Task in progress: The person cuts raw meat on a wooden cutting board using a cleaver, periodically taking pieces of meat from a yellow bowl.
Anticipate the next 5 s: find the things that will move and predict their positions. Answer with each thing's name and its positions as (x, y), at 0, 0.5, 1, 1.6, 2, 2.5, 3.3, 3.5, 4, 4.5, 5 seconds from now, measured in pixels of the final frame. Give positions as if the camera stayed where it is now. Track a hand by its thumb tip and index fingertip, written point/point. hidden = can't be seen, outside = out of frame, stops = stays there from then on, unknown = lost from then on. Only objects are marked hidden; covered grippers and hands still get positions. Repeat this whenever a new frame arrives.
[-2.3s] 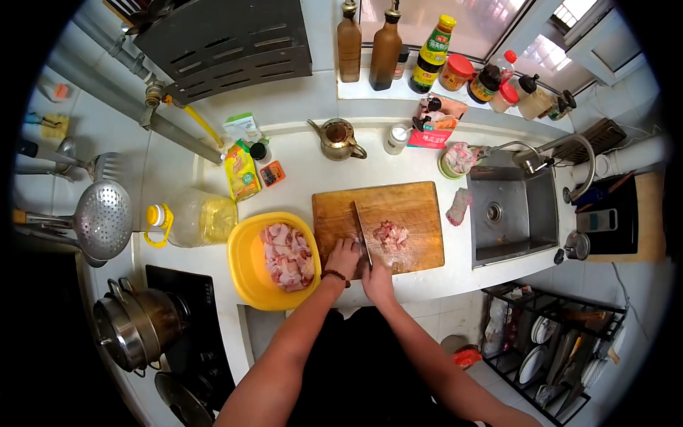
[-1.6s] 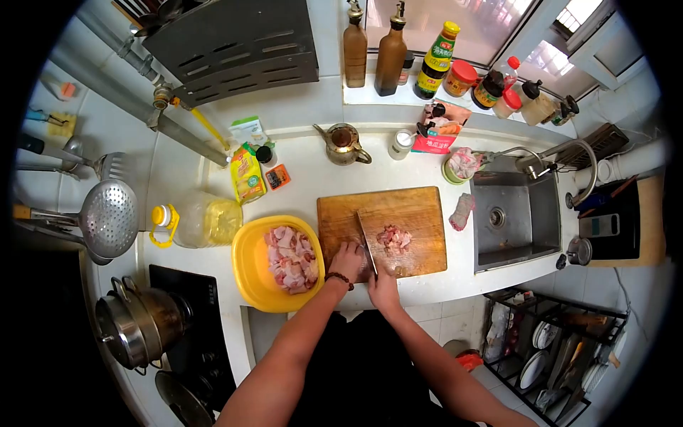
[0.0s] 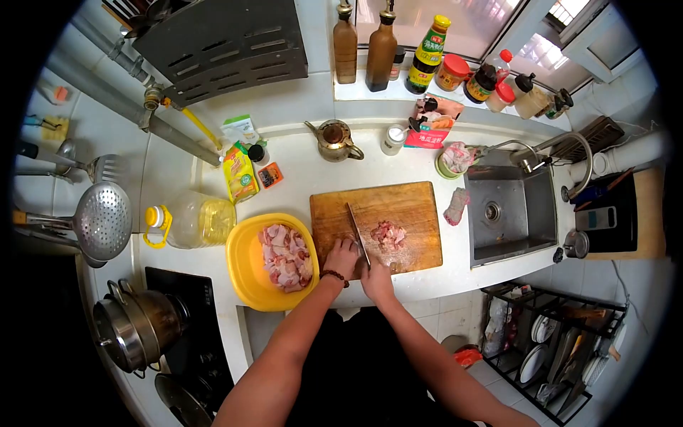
steel cleaver with black handle: (357, 234) (357, 241) (358, 238) (380, 229) (396, 235) (399, 239) (387, 244) stops
left hand: (350, 260)/(352, 249) (352, 259)/(352, 246) (350, 260)/(352, 248) (354, 257)/(353, 248) (356, 250)/(348, 240) (356, 254)/(346, 254) (348, 257)/(344, 250) (346, 262)/(344, 255) (355, 259)/(355, 251) (362, 259)/(349, 253) (365, 252)/(363, 249)
right hand: (367, 265)/(368, 257) (368, 271)/(370, 262) (370, 269)/(370, 258) (391, 261)/(391, 257) (405, 268)/(406, 269) (410, 272)/(411, 275) (400, 275)/(403, 278) stops

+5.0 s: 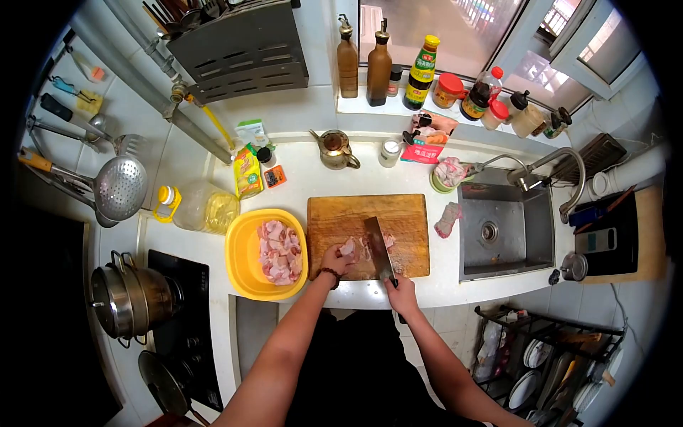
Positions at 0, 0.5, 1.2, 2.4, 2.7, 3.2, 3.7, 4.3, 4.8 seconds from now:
steel cleaver with black handle: (378, 249) (378, 246) hidden (371, 247) (357, 244) (353, 251) (352, 252) (348, 244) (348, 247)
piece of raw meat: (348, 248) (343, 243) (349, 252) (354, 260) (350, 262) stops

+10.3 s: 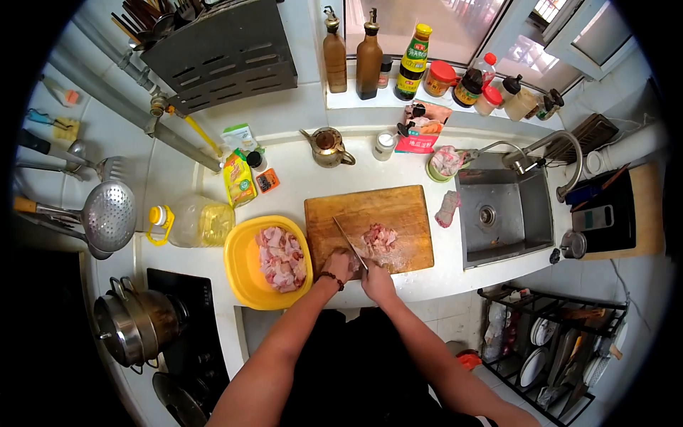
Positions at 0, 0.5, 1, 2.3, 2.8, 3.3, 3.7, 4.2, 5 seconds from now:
steel cleaver with black handle: (350, 243) (369, 233) (382, 240) (380, 248) (364, 245) (347, 241) (347, 246) stops
right hand: (366, 273)/(366, 264) (379, 265)/(382, 266) (389, 270)/(394, 281) (387, 279)/(388, 287) (372, 279)/(374, 278) (358, 277)/(360, 269) stops

